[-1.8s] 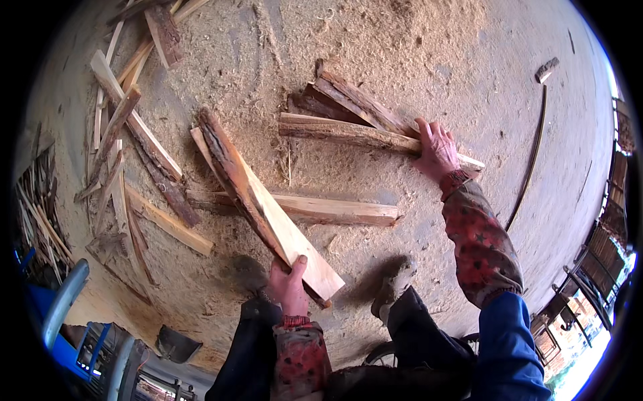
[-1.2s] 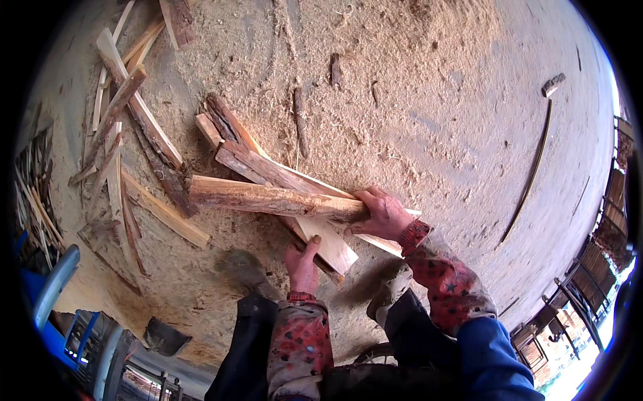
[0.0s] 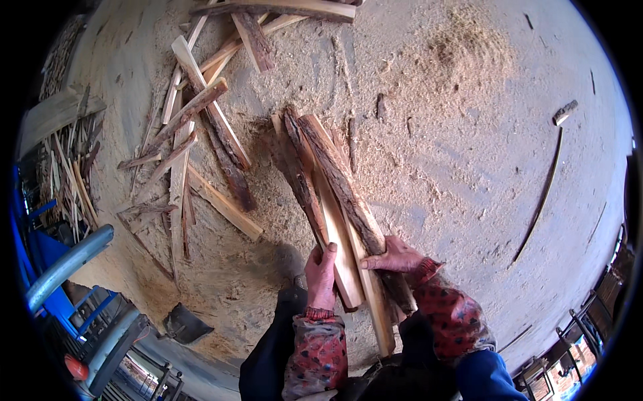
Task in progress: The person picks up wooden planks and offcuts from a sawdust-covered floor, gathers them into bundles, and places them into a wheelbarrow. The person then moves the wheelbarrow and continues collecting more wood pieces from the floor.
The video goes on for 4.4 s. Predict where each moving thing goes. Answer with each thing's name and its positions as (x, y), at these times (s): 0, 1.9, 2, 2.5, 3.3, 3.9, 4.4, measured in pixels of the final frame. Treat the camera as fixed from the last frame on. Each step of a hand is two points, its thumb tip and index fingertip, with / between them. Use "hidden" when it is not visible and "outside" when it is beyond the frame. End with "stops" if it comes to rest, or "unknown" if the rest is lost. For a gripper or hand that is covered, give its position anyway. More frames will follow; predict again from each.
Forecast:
bundle of bark-edged slabs: (337, 216) hidden hidden outside hidden hidden hidden

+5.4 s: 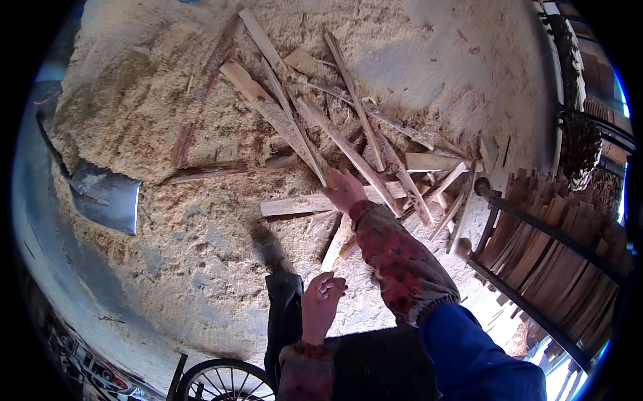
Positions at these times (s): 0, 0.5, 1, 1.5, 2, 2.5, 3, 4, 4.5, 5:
bundle of long bark-covered strips: (347, 152) (337, 155) (335, 199) (309, 257) (309, 252) (313, 254) (326, 264) (300, 256) (260, 248) (236, 246)
narrow brown wooden slat: (354, 98) (354, 98) (354, 98) (354, 98) (371, 126) (389, 156) (335, 212) (314, 241) hidden hidden
long pale plank: (316, 204) (316, 204) (316, 204) (316, 204) (316, 204) (316, 204) (316, 204) (315, 225) (276, 191) (278, 123)
left hand: (340, 284)/(334, 275) (342, 266)/(339, 259) (322, 255)/(320, 254) (329, 264)/(319, 260) (327, 267)/(319, 261) (329, 264)/(321, 260) (322, 259)/(321, 259) (304, 261)/(303, 262) (268, 261)/(264, 255) (255, 267)/(250, 257)
right hand: (323, 191)/(332, 174) (379, 192)/(384, 182) (351, 276)/(354, 255) (358, 227)/(365, 212) (396, 182)/(398, 174) (404, 215)/(408, 205) (360, 294)/(365, 271) (368, 229)/(371, 216) (342, 219)/(355, 215) (318, 175)/(329, 157)

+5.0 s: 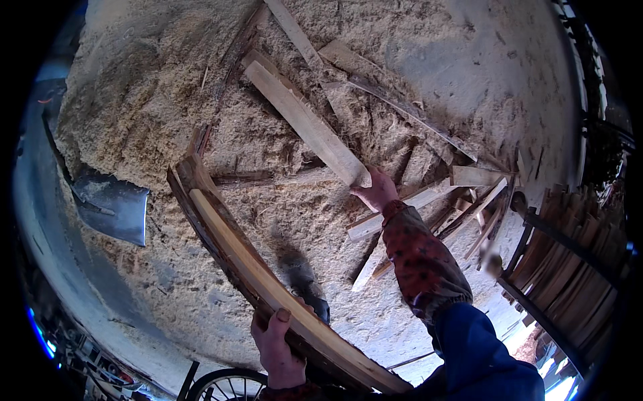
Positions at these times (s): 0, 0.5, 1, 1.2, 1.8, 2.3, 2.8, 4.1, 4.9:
bundle of long bark-covered strips: (263, 286) (266, 286) (270, 287) (283, 280) (283, 273) (305, 274) (357, 289) outside outside
long pale plank: (306, 125) (314, 145) (386, 234) (427, 216) (460, 208) (460, 211) (485, 265) outside hidden
flat sawdust-coated plank: (304, 112) (314, 121) (401, 214) (456, 213) (483, 204) (497, 198) (526, 245) hidden hidden
left hand: (287, 313)/(279, 295) (287, 311)/(287, 297) (312, 302)/(313, 290) (337, 292)/(337, 284) (373, 283)/(360, 274) (386, 281)/(377, 277) (418, 316)/(405, 306) outside outside
right hand: (354, 188)/(366, 167) (368, 209)/(378, 198) (438, 286)/(438, 265) (449, 286)/(452, 270) (423, 242)/(431, 242) (441, 243)/(441, 240) (474, 315)/(462, 305) outside outside

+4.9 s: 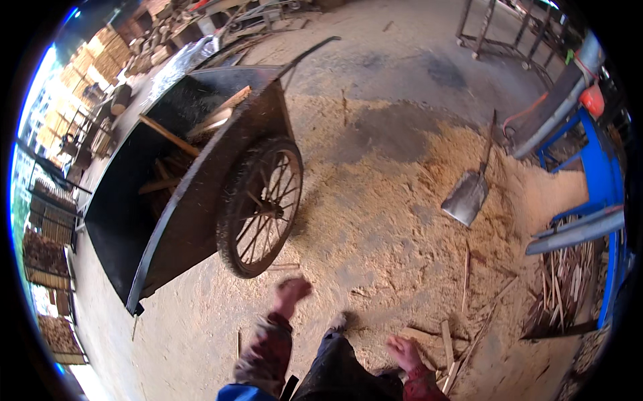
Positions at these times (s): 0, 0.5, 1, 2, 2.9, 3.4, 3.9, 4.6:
curved bark strip: (469, 275) (469, 275) (469, 275) (469, 275) (458, 284) (463, 289) (465, 292) (475, 284)
thin bark-edged slat: (474, 341) (474, 341) (474, 341) (474, 341) (474, 341) (472, 337) (480, 326) (499, 298)
left hand: (299, 279)/(304, 279) (402, 349)/(401, 351) (429, 393)/(428, 391) (475, 312)/(472, 313) (464, 294)/(459, 297) (472, 299)/(469, 304) (475, 301)/(471, 306) (482, 292)/(479, 299)
right hand: (386, 349)/(389, 343) (410, 395)/(408, 394) outside (457, 326)/(457, 329) (454, 311)/(450, 314) (464, 356)/(470, 355) (465, 345)/(473, 346) (487, 311)/(490, 314)

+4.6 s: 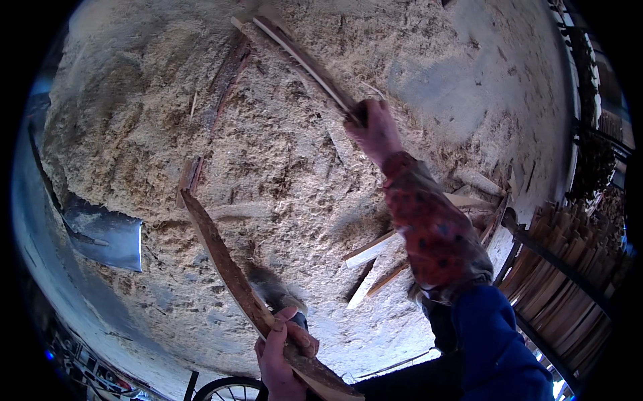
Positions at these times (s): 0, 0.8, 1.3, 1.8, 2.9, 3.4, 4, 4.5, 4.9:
curved bark strip: (251, 306) (306, 288) (305, 271) (291, 288) (263, 272) (262, 273) (282, 277) (316, 287) (356, 308)
thin bark-edged slat: (316, 75) (343, 247) (340, 286) (345, 299) (328, 263) (326, 269) (356, 277) (372, 299) (403, 347)
bunch of narrow wood offcuts: (490, 236) (490, 236) (490, 236) (490, 236) (483, 230) (472, 198) (448, 207) (455, 220) (482, 261)
wedge-shaped bark-edged slab: (467, 203) (467, 203) (467, 203) (467, 203) (467, 203) (467, 203) (436, 209) (445, 223) (475, 257)
left hand: (274, 324)/(295, 311) (327, 301)/(332, 305) (353, 309)/(345, 299) (346, 307)/(346, 303) (349, 303)/(345, 298) (347, 309)/(347, 304) (371, 307)/(368, 296) (374, 308)/(379, 308) (403, 343)/(405, 338)
right hand: (348, 130)/(360, 114) (353, 323)/(355, 288) (348, 350)/(364, 300) (457, 252)/(461, 251) (468, 235)/(476, 235) (477, 230)/(488, 214) (463, 222)/(469, 207) (469, 259)/(476, 243) (486, 292)/(493, 276)

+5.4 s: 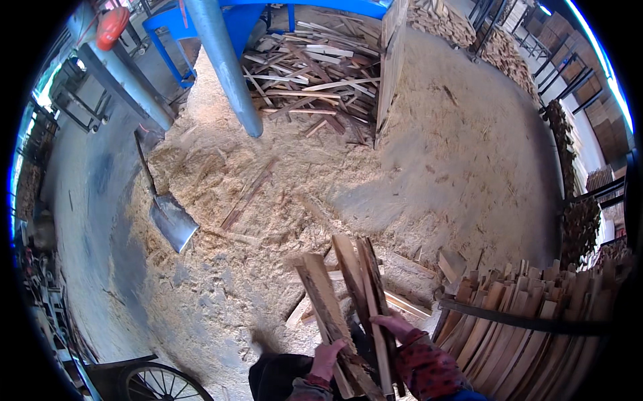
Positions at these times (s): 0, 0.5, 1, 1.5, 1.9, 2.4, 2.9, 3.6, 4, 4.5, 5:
curved bark strip: (332, 321) (299, 360) (229, 388) outside hidden hidden hidden hidden hidden hidden hidden
bunch of narrow wood offcuts: (374, 306) (314, 365) (219, 386) outside hidden hidden hidden hidden hidden hidden hidden
pale dusty board: (329, 274) (329, 274) (329, 274) (329, 274) (329, 274) (329, 274) (329, 274) (329, 274) (336, 281) (335, 277) (304, 294)
dusty slab with bark underside: (309, 291) (309, 291) (309, 291) (309, 291) (309, 291) (309, 291) (309, 291) (309, 291) (309, 291) (319, 266) (297, 280)
short yellowish wood offcuts: (407, 305) (407, 305) (407, 305) (407, 305) (407, 305) (407, 305) (407, 305) (407, 305) (389, 297) (397, 258) (391, 267)
left hand: (343, 342)/(344, 342) (300, 383)/(307, 384) outside/(248, 394) unknown
right hand: (372, 319)/(375, 316) (312, 369)/(316, 370) (246, 385)/(249, 372) unknown

